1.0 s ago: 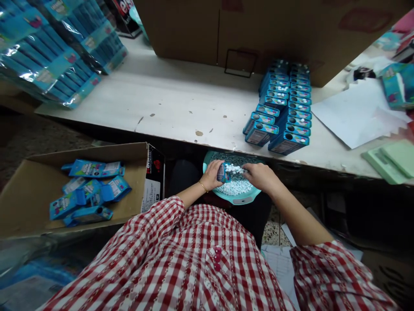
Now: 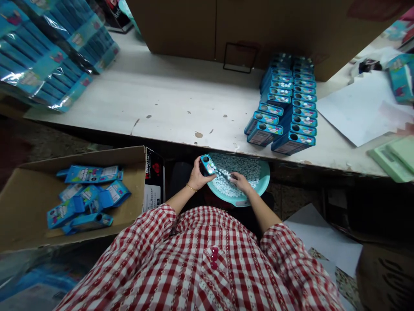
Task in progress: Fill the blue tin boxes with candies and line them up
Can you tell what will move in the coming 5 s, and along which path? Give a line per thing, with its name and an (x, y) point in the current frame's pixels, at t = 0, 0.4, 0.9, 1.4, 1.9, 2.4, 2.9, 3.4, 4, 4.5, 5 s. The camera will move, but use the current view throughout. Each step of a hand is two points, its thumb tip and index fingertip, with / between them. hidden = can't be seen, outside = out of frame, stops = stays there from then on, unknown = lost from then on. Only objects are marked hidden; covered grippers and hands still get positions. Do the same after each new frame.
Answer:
blue tin candy box: (208, 166) (220, 171) (217, 170) (209, 167) (219, 170) (216, 169) (210, 166) (218, 171) (214, 170) (207, 166) (220, 171)
narrow metal scoop: (224, 175) (237, 170) (244, 170) (239, 169) (234, 169) (245, 169) (223, 174) (233, 170) (244, 178) (232, 171) (235, 168)
left hand: (216, 175)/(203, 156) (223, 181)/(219, 160) (221, 180)/(214, 160) (216, 177)/(205, 157) (222, 180)/(218, 159) (219, 179)/(212, 159) (217, 176)/(206, 156) (221, 180)/(218, 160) (219, 179)/(211, 158) (215, 176)/(204, 156) (222, 180)/(221, 160)
right hand: (231, 178)/(227, 174) (247, 175)/(243, 170) (253, 176)/(250, 171) unknown

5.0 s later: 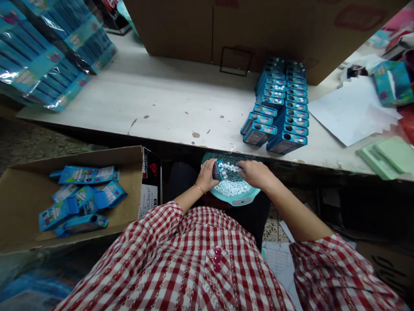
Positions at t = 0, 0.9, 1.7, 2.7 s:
blue tin candy box: (217, 171) (214, 168) (254, 141) (269, 137)
narrow metal scoop: (232, 168) (233, 181) (238, 181) (238, 181)
left hand: (219, 180)/(218, 160) (221, 178)/(208, 154) (251, 154)/(242, 121) (260, 147)/(244, 117)
right hand: (239, 171)/(237, 167) (238, 185)/(235, 181) (261, 151)/(263, 132) (260, 203)/(260, 191)

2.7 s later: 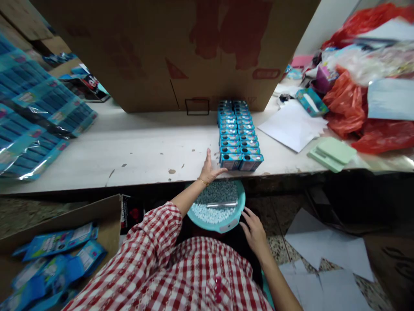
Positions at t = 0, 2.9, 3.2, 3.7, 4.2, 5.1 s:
teal plastic basin: (267, 292) hidden hidden hidden (170, 146) (169, 144)
left hand: (227, 170)/(209, 148) (206, 182)/(203, 165) (210, 184)/(209, 166) (212, 186)/(210, 169) (180, 223)/(181, 209) (145, 212)/(144, 204)

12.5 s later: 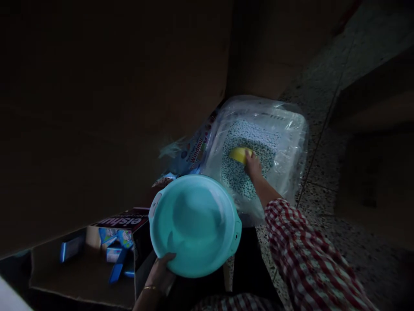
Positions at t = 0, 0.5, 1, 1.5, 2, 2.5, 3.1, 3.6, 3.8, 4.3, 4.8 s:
teal plastic basin: (194, 225) (195, 222) (199, 213) (202, 211) (200, 210) (200, 209) (199, 215) (196, 214) stops
small yellow bowl: (241, 155) (233, 177) (252, 168) (205, 198) (199, 200) (233, 162) (248, 155) (244, 162) (242, 165) (239, 197) (229, 187)
left hand: (176, 254)/(173, 243) (178, 251)/(175, 240) (180, 244)/(177, 233) (183, 245)/(181, 232) (183, 244)/(179, 230) (183, 242)/(180, 230) (183, 242)/(179, 232) (185, 241)/(181, 232) stops
right hand: (246, 164)/(246, 152) (241, 181)/(240, 177) (262, 189)/(266, 169) (221, 211)/(211, 195) (206, 214)/(190, 215) (238, 186)/(236, 167) (249, 167)/(255, 151) unknown

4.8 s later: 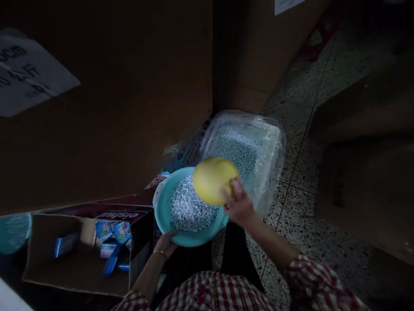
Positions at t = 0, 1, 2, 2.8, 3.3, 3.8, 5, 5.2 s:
small yellow bowl: (215, 181) (222, 175) (193, 205) (233, 170) (222, 173) (245, 170) (232, 164) (221, 170)
left hand: (179, 231)/(177, 224) (177, 230)/(175, 224) (179, 226)/(176, 219) (178, 228)/(176, 222) (178, 228)/(176, 222) (179, 225)/(176, 218) (173, 223)/(173, 219) (174, 222)/(174, 219)
right hand: (225, 199)/(220, 186) (232, 178)/(227, 173) (207, 222)/(191, 212) (235, 179)/(238, 168) (231, 177)/(227, 173) (257, 183)/(253, 170) (229, 172)/(236, 161) (223, 178)/(225, 170)

